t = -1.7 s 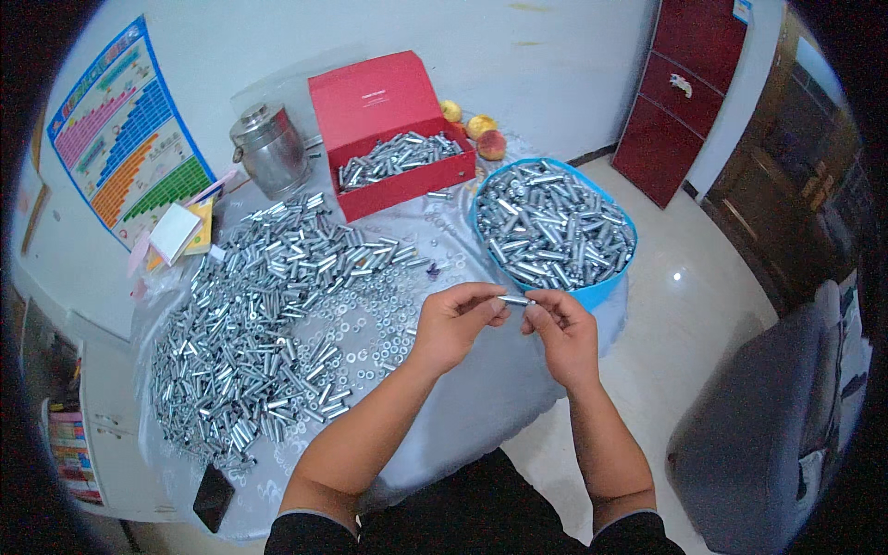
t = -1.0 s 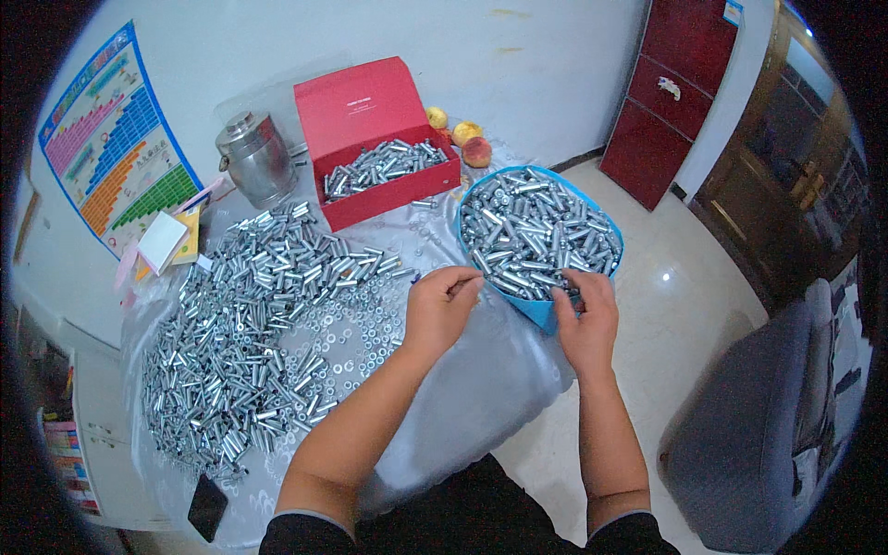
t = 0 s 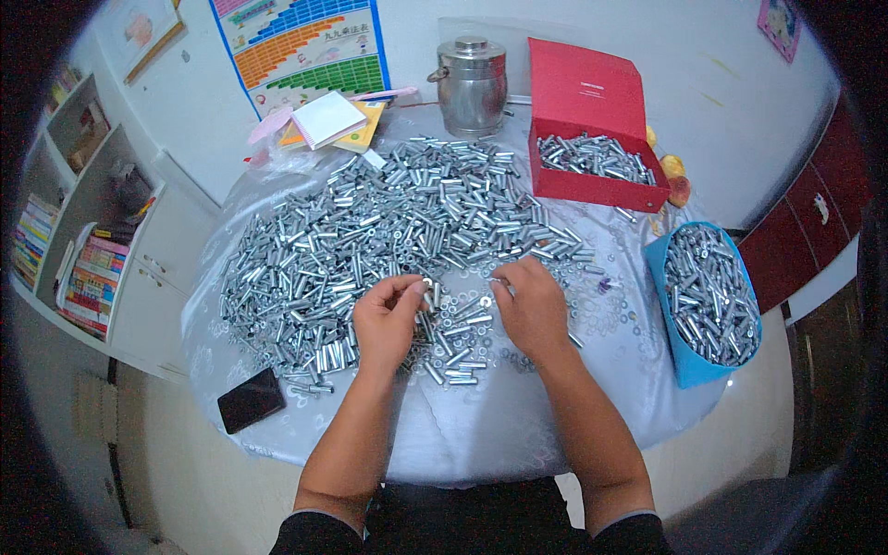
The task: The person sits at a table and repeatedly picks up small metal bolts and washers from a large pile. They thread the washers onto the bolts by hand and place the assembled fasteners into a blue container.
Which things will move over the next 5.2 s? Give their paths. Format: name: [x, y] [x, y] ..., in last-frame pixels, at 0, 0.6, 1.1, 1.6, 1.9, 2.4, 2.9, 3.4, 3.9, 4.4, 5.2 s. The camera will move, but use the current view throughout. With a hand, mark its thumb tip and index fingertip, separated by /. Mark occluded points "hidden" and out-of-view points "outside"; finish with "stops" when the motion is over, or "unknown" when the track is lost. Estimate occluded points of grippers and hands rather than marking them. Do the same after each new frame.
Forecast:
silver metal sleeve: hidden hidden hidden [433, 272] [442, 276] [444, 286] [473, 305] [437, 277] [434, 269] [456, 287] [461, 293]
thin threaded bolt: hidden [452, 265] [462, 271] [483, 278] [473, 285] [459, 302] [476, 307] [442, 275] [439, 266] [464, 284] [467, 291]
left hand: [419, 287]/[421, 282] [390, 275]/[391, 270] [406, 281]/[401, 263] [423, 271]/[434, 267] [427, 274]/[438, 268] [428, 280]/[439, 279] [464, 307]/[470, 305] [425, 281]/[432, 279] [418, 279]/[426, 270] [438, 289]/[450, 283] [440, 293]/[456, 290]
right hand: [496, 287]/[500, 279] [462, 270]/[466, 264] [474, 283]/[474, 270] [492, 291]/[493, 282] [487, 293]/[487, 284] [467, 317]/[464, 298] [468, 322]/[475, 295] [500, 278]/[503, 272] [465, 282]/[471, 272] [492, 277]/[491, 276] [483, 289]/[482, 283]

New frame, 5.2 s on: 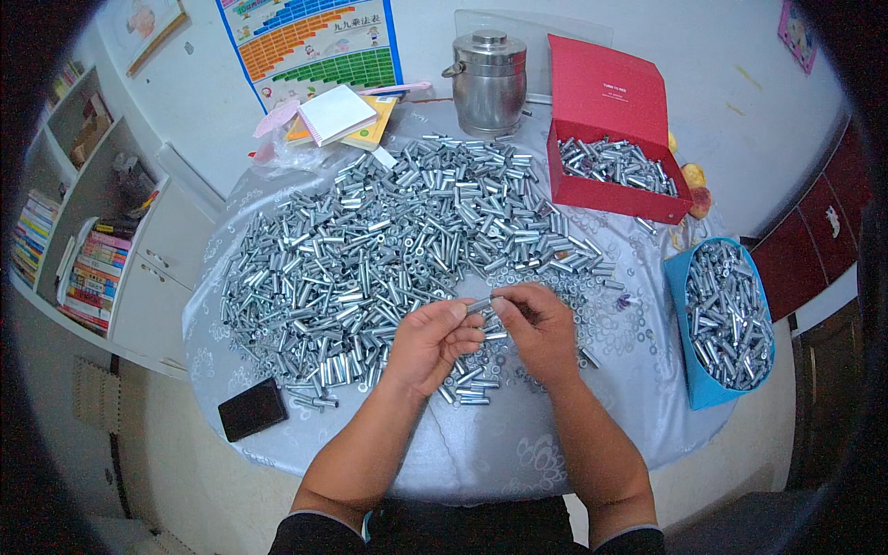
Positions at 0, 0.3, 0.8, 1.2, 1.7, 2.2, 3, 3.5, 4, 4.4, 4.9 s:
silver metal sleeve: [476, 307] [457, 293] [458, 291] [459, 290] [456, 291] [471, 302] [476, 307] [448, 295] [450, 294] [453, 296] [465, 299]
thin threaded bolt: [481, 305] [464, 290] [465, 288] [466, 287] [463, 288] [478, 299] [483, 304] [454, 291] [456, 290] [458, 293] [472, 296]
flat metal washer: [493, 301] [468, 287] [470, 285] [471, 285] [468, 286] [482, 297] [487, 301] [458, 288] [460, 287] [462, 290] [477, 293]
small metal washer: hidden hidden hidden hidden [496, 290] [500, 292] [504, 293] [461, 287] [463, 286] [465, 289] [480, 293]
small hex nut: hidden hidden hidden hidden hidden hidden hidden hidden hidden [491, 331] [512, 308]
left hand: [453, 307]/[470, 303] [435, 295]/[449, 291] [436, 295]/[450, 291] [436, 295]/[450, 291] [434, 295]/[450, 290] [448, 302]/[464, 299] [452, 307]/[467, 308] [428, 296]/[445, 293] [429, 295]/[445, 291] [429, 297]/[446, 293] [441, 301]/[459, 297]
right hand: [500, 306]/[499, 298] [540, 291]/[541, 283] [512, 297]/[510, 287] [507, 302]/[506, 291] [504, 301]/[505, 296] [503, 287]/[501, 297] [511, 291]/[505, 290] [506, 329]/[502, 319] [492, 354]/[493, 343] [498, 344]/[498, 330] [516, 317]/[513, 305]

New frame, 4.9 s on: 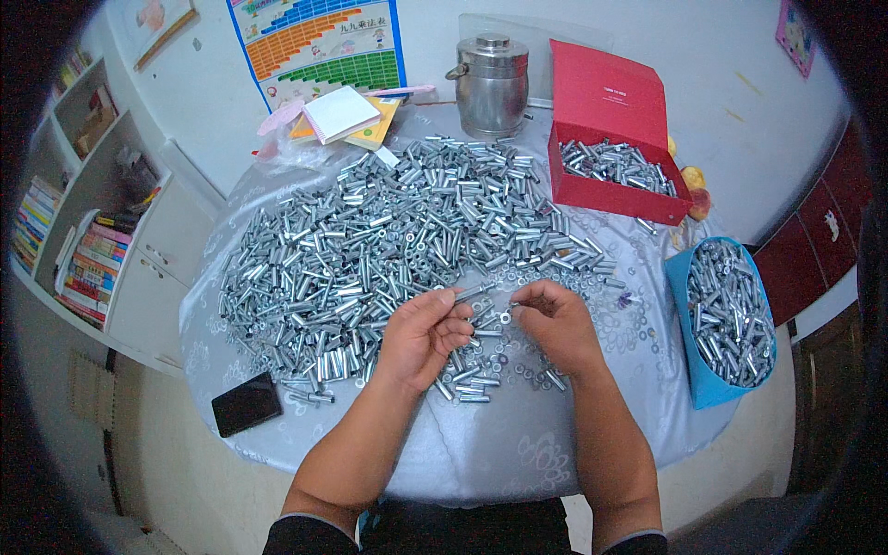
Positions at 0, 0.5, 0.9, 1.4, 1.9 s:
silver metal sleeve: [466, 294] [476, 300] [479, 303] stops
thin threaded bolt: [473, 291] [483, 297] [486, 301] stops
flat metal washer: [479, 289] [490, 295] [494, 299] stops
small metal washer: [481, 289] [493, 294] [497, 298] stops
left hand: [442, 296]/[460, 292] [453, 299]/[467, 298] [455, 302]/[471, 301] stops

